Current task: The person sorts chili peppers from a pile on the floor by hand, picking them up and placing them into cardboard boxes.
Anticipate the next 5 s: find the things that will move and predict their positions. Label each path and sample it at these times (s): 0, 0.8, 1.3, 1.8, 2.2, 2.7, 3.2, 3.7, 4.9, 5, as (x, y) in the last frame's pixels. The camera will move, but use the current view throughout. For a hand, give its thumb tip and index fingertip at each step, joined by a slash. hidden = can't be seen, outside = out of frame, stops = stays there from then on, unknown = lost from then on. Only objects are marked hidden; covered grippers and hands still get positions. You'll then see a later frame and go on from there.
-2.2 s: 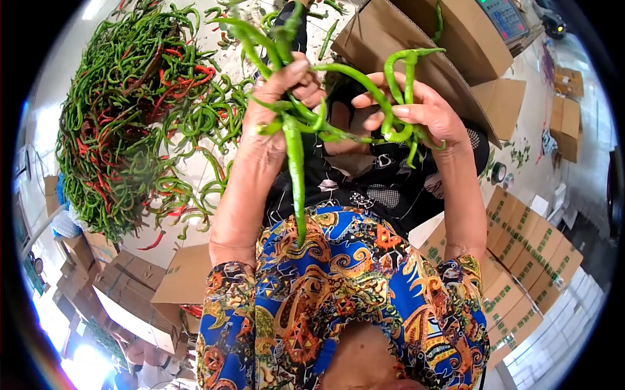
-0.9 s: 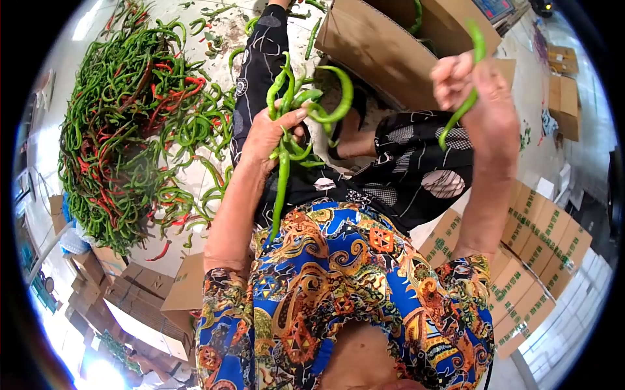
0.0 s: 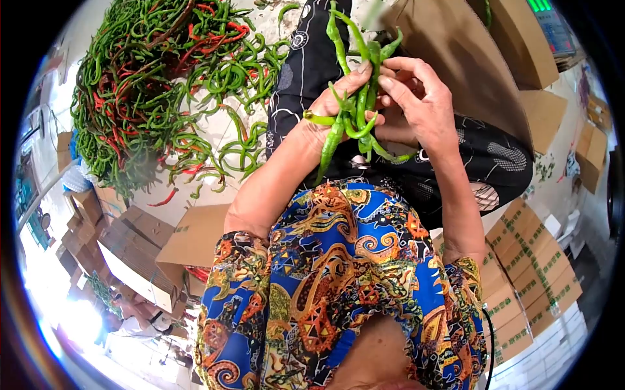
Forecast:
bunch of green chili peppers: (357, 99) (346, 60) (359, 60) (370, 66) (376, 66) (381, 70) (423, 97) (419, 101) (433, 88) (471, 91)
long green chili pepper: (330, 148) (372, 135) (456, 130) (452, 127) (404, 130) (439, 103) (464, 81) (452, 85) (467, 93) (502, 98)
left hand: (365, 63)/(387, 76) (338, 39)/(347, 38) (348, 35)/(366, 28) (362, 43)/(376, 36) (372, 46)/(384, 36) (375, 50)/(400, 55) (387, 72)/(403, 76) (418, 111)/(411, 97) (394, 96)/(411, 116) (393, 101)/(408, 114)
right hand: (386, 80)/(387, 68) (367, 124)/(364, 110) (447, 114)/(432, 100) (439, 120)/(450, 99) (376, 126)/(385, 117) (411, 98)/(411, 81) (436, 75)/(428, 68) (420, 77)/(416, 66) (449, 77)/(439, 65) (493, 79)/(480, 65)

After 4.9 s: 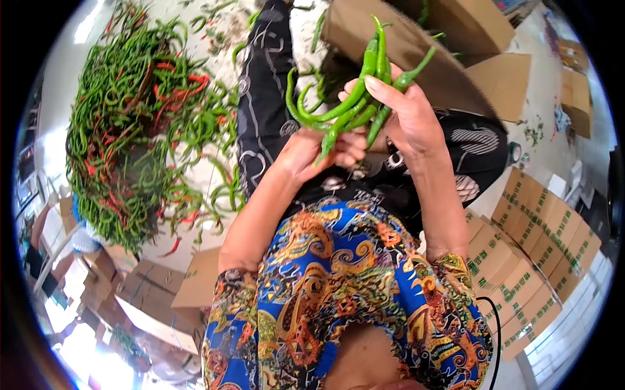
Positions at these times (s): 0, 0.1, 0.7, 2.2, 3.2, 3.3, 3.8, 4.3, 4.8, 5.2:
bunch of green chili peppers: (361, 97) (394, 88) hidden hidden hidden hidden hidden hidden hidden hidden
long green chili pepper: (398, 90) (432, 82) hidden hidden hidden hidden hidden hidden hidden hidden
bunch of curly green chili peppers: hidden hidden hidden hidden (219, 94) (206, 98) (250, 24) (241, 51) (235, 64) (230, 62)
left hand: (336, 115)/(360, 128) (335, 120)/(356, 128) (202, 179)/(205, 173) (213, 116)/(226, 108) (213, 87)/(211, 90) (197, 89)/(197, 93) (217, 127)/(217, 122) (236, 126)/(231, 121) (209, 124)/(211, 111) (208, 126)/(216, 111)
right hand: (373, 81)/(363, 72) (413, 66)/(398, 57) (495, 50)/(488, 34) (226, 84)/(225, 85) (240, 69)/(235, 68) (231, 72)/(228, 71) (241, 25)/(231, 34) (226, 58)/(224, 62) (216, 78)/(218, 82) (215, 73)/(214, 81)

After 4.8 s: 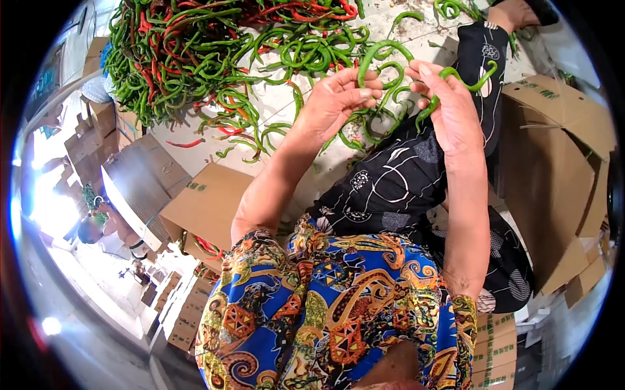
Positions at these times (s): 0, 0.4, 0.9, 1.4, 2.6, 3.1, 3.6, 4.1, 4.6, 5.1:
bunch of curly green chili peppers: (451, 76) (454, 75) (476, 88) (464, 76) (459, 69) (473, 78) (441, 70) (433, 73) (428, 74) (431, 69)
left hand: (367, 90)/(372, 74) (370, 96)/(384, 84) (364, 70)/(361, 63) (359, 83)/(350, 78) (318, 76)/(312, 77) (346, 95)/(345, 92) (392, 52)/(385, 49) (321, 86)/(320, 74) (355, 101)/(350, 98) (347, 110)/(341, 104)
right hand: (425, 67)/(414, 65) (433, 66)/(417, 64) (473, 73)/(444, 62) (449, 62)/(429, 58) (450, 58)/(440, 45) (461, 63)/(459, 52) (426, 55)/(421, 58) (437, 49)/(429, 52) (424, 53)/(423, 55) (429, 53)/(425, 53)

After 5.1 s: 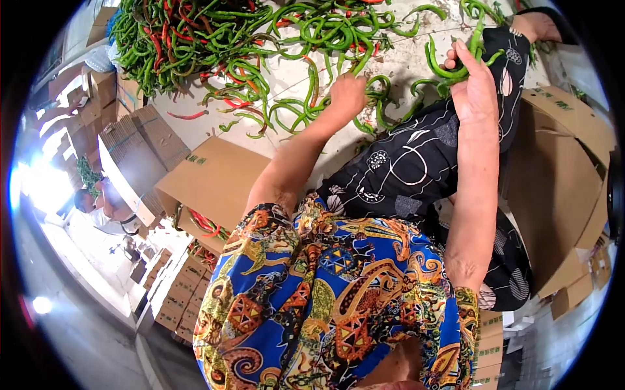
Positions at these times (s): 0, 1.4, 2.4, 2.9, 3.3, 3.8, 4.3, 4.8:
bunch of curly green chili peppers: (459, 60) (468, 75) (481, 80) (441, 82) (444, 80) (439, 78) (438, 77) (443, 78)
few curled green chili peppers: hidden hidden hidden (299, 114) (291, 114) (276, 111) (260, 93) hidden
few slender green chili peppers: hidden hidden hidden hidden hidden hidden (302, 139) (317, 131)
left hand: (362, 92)/(357, 86) (368, 78)/(376, 73) (396, 118)/(401, 109) (306, 99)/(301, 99) (289, 115)/(291, 111) (287, 107)/(289, 112) (260, 90)/(263, 81) (301, 133)/(305, 126)
right hand: (460, 44)/(455, 44) (497, 65)/(468, 46) (510, 98)/(500, 63) (459, 77)/(445, 63) (461, 76)/(452, 62) (452, 70)/(443, 56) (449, 69)/(437, 55) (454, 71)/(443, 54)

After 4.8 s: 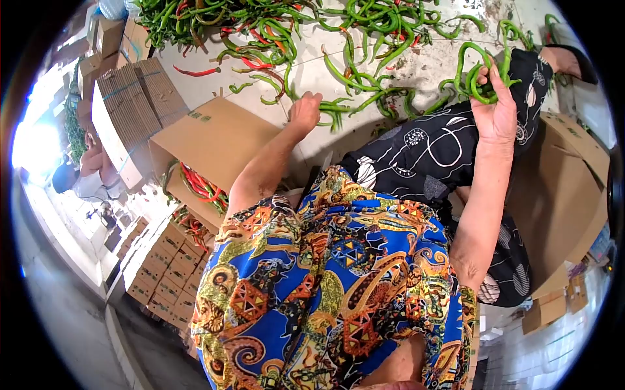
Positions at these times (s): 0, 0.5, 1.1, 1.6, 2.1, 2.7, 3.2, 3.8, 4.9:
bunch of curly green chili peppers: (480, 78) (488, 80) (491, 59) (508, 120) (500, 144) (560, 212) (599, 239) (570, 242) hidden
few slender green chili peppers: (332, 108) (386, 60) hidden hidden hidden hidden hidden hidden hidden
left hand: (314, 108)/(319, 102) (383, 69)/(390, 65) (499, 49)/(510, 38) (509, 87)/(527, 107) (500, 132)/(513, 114) (560, 211)/(571, 186) (603, 227)/(605, 223) (581, 238)/(582, 233) (362, 24)/outside
right hand: (494, 74)/(484, 57) (495, 78)/(491, 61) (513, 171)/(537, 158) (561, 178)/(540, 131) (534, 187)/(527, 171) (554, 249)/(555, 239) (579, 295)/(585, 284) (575, 289)/(581, 280) (491, 153)/(484, 137)

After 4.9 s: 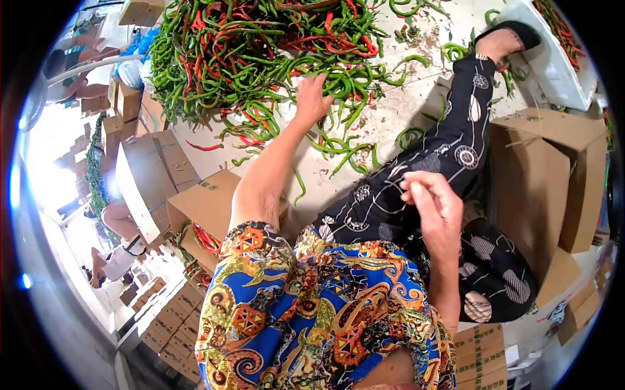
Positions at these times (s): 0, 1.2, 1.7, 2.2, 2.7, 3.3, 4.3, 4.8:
handful of green chili peppers: hidden (361, 96) (403, 122) (404, 118) (412, 108) (402, 122) (401, 119) (385, 116)
thick green chili pepper: hidden hidden hidden hidden hidden hidden (342, 104) (359, 98)
left hand: (330, 97)/(326, 75) (360, 99)/(357, 92) (357, 87)/(349, 74) (357, 87)/(356, 80) (370, 92)/(366, 88) (382, 120)/(384, 108) (336, 119)/(327, 110) (353, 114)/(353, 104)
right hand: (416, 186)/(409, 176) (404, 110)/(398, 107) (407, 109)/(402, 106) (401, 104)/(401, 103) (409, 99)/(408, 97) (399, 106)/(401, 101) (401, 102)/(400, 104) (379, 103)/(378, 103)

